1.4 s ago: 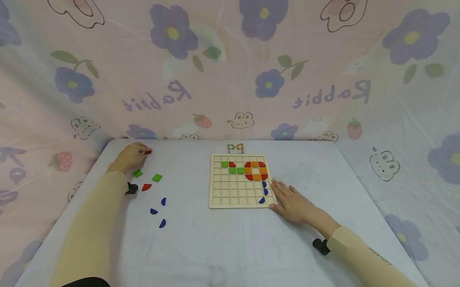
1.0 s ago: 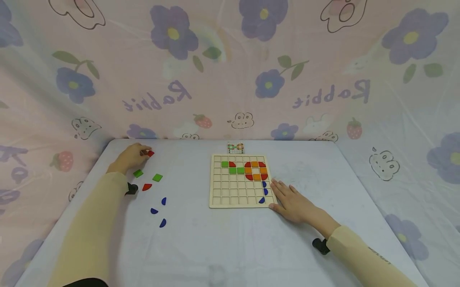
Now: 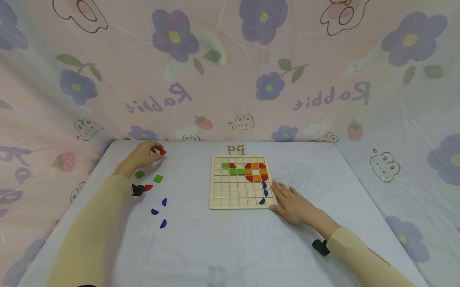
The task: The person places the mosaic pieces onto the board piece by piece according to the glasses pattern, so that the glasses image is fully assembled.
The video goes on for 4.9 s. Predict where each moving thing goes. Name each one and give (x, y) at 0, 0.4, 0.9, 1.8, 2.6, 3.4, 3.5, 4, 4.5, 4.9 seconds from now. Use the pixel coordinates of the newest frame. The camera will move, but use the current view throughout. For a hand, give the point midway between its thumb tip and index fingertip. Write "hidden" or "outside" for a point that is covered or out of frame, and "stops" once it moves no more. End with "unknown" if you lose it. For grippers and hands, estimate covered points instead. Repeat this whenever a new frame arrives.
red quarter-circle mosaic piece: (162, 151) (181, 151) (203, 156) (218, 164) stops
left hand: (163, 153) (180, 152) (203, 157) (220, 165) (220, 166) (215, 159) (210, 158) (179, 165) (157, 177) (157, 180)

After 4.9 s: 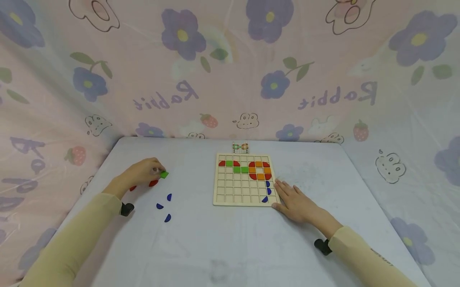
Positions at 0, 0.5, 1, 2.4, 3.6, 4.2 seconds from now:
green square mosaic piece: (164, 175) (164, 174) (175, 171) (221, 167) stops
left hand: (162, 176) (163, 176) (174, 172) (223, 168) stops

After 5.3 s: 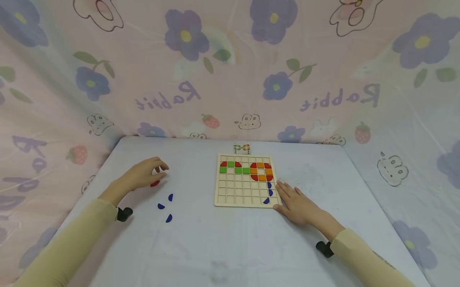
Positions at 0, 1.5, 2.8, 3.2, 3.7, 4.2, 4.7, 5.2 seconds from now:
red quarter-circle mosaic piece: (155, 183) (172, 180) (223, 178) stops
left hand: (167, 174) (172, 183) (224, 180) (225, 179) (226, 178) (226, 178) (211, 169) (169, 167)

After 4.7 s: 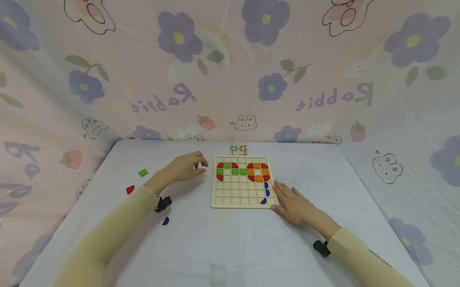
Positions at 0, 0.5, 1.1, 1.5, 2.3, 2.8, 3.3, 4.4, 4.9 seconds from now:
green square mosaic piece: (143, 172) (143, 172) (142, 172) (143, 173) (149, 174) (168, 169) (194, 166) (225, 176) (227, 178)
left hand: (207, 170) (165, 169) (139, 174) (142, 176) (146, 175) (166, 171) (192, 169) (224, 178) (227, 180)

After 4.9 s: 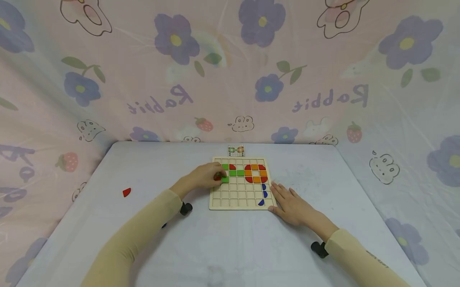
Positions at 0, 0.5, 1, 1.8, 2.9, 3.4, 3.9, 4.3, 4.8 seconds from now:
red quarter-circle mosaic piece: (127, 192) (127, 192) (127, 192) hidden (126, 191) (128, 190) (152, 180) (174, 175) (197, 172)
left hand: (225, 182) (226, 182) (221, 174) (166, 175) (125, 195) (128, 194) (152, 184) (175, 178) (199, 174)

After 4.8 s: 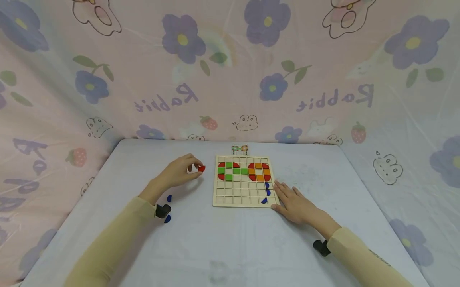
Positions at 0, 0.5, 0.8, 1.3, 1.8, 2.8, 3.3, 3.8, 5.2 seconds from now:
red quarter-circle mosaic piece: (201, 169) (222, 171) (231, 171) (236, 174) stops
blue semicircle mosaic piece: (170, 199) (170, 199) (170, 199) (170, 199) (170, 199) (170, 199) (170, 199) (170, 199) (178, 191)
left hand: (203, 172) (224, 174) (234, 175) (239, 177) (239, 180) (239, 175) (217, 169) (179, 184) (180, 194)

